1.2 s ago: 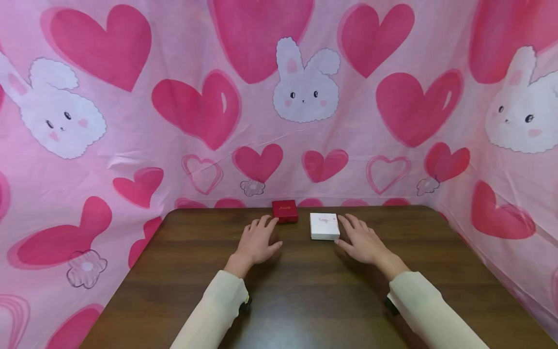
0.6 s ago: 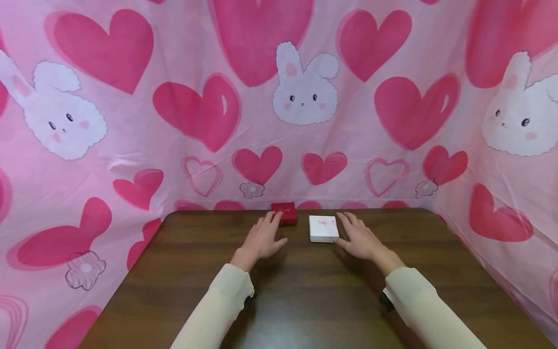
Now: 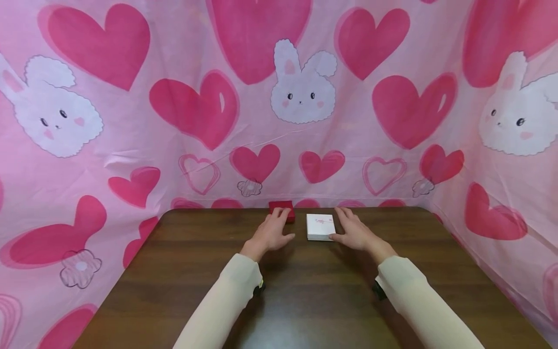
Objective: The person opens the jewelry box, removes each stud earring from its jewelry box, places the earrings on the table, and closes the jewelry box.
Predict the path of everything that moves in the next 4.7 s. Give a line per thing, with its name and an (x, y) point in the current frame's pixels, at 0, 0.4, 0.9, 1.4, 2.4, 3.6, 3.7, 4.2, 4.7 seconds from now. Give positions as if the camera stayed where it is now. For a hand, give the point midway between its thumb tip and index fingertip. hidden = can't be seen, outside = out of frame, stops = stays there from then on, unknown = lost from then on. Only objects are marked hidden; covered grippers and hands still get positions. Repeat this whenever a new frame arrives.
left hand: (293, 224) (299, 222) (306, 222) (311, 218) (316, 226) (314, 229) (314, 228) (312, 229) (309, 232)
right hand: (334, 222) (333, 222) (330, 222) (328, 225) (327, 229) (324, 231) (324, 231) (322, 232) (319, 232)

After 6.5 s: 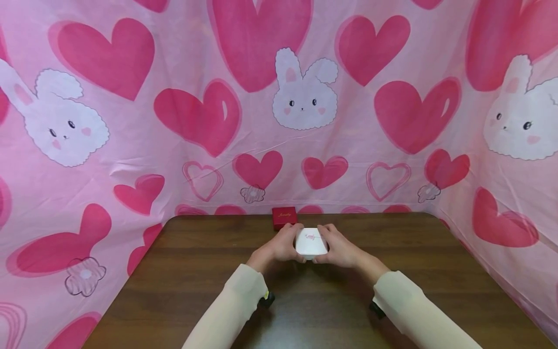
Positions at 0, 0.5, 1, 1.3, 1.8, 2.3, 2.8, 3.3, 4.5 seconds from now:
white jewelry box lid: (310, 240) (308, 244) (305, 247) (304, 248) (302, 251) (300, 254) (299, 258) (297, 261) (296, 263)
white jewelry box base with black insert: (310, 257) (307, 260) (305, 263) (303, 264) (302, 268) (300, 271) (299, 274) (297, 277) (295, 279)
left hand: (307, 248) (304, 250) (301, 254) (299, 255) (298, 258) (296, 261) (294, 265) (292, 268) (287, 268)
right hand: (316, 244) (313, 247) (309, 251) (308, 252) (307, 255) (305, 258) (304, 262) (302, 266) (294, 269)

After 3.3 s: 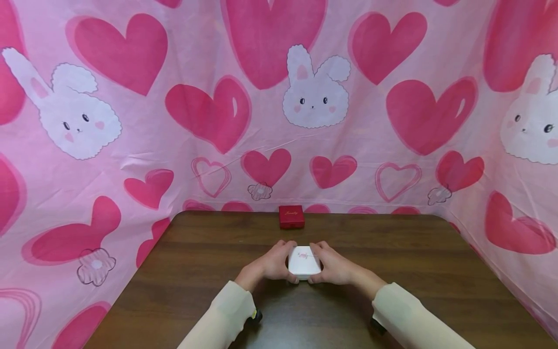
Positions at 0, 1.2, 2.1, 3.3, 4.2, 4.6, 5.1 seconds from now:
right hand: (308, 265) (300, 268) stops

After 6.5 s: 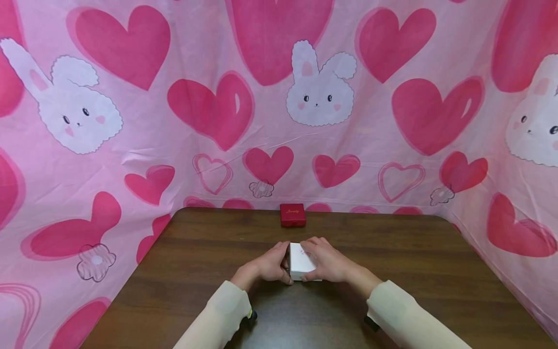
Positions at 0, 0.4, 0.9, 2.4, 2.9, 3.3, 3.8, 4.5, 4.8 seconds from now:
white jewelry box lid: (305, 259) (305, 259) (304, 259) (310, 259) (310, 259) (311, 259) (315, 259) (319, 258) (320, 258)
white jewelry box base with black insert: (301, 277) (301, 277) (301, 277) (298, 272) (298, 271) (298, 271) (299, 268) (302, 266) (303, 266)
right hand: (300, 264) (300, 264) (299, 263) (306, 265) (306, 264) (307, 265) (310, 264) (315, 264) (316, 262)

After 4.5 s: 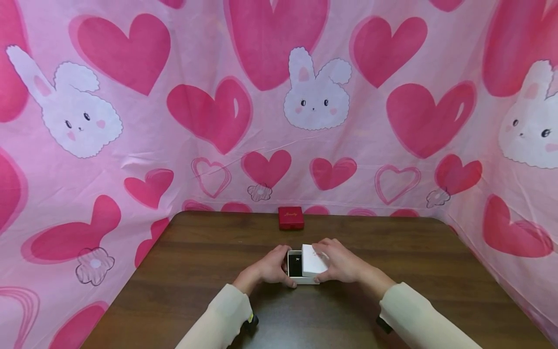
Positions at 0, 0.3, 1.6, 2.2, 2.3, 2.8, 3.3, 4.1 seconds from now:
white jewelry box lid: (316, 260) (317, 260) (326, 257) (331, 256) (332, 256) (336, 252) (343, 249) (352, 245)
right hand: (312, 266) (314, 265) (323, 263) (329, 261) (330, 261) (335, 258) (341, 253) (351, 249)

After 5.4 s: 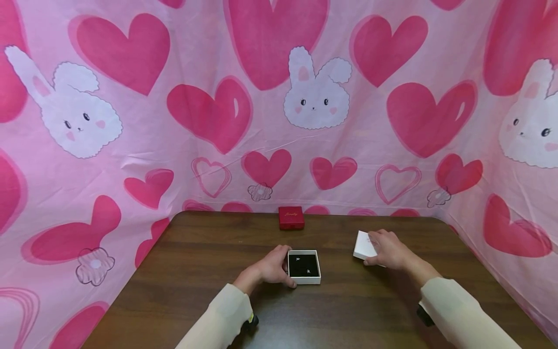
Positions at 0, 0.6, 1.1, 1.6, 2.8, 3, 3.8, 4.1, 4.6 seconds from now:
right hand: (368, 252) (373, 255) (373, 256) (373, 256) (370, 251) (367, 252) (356, 253) (352, 256) (344, 260)

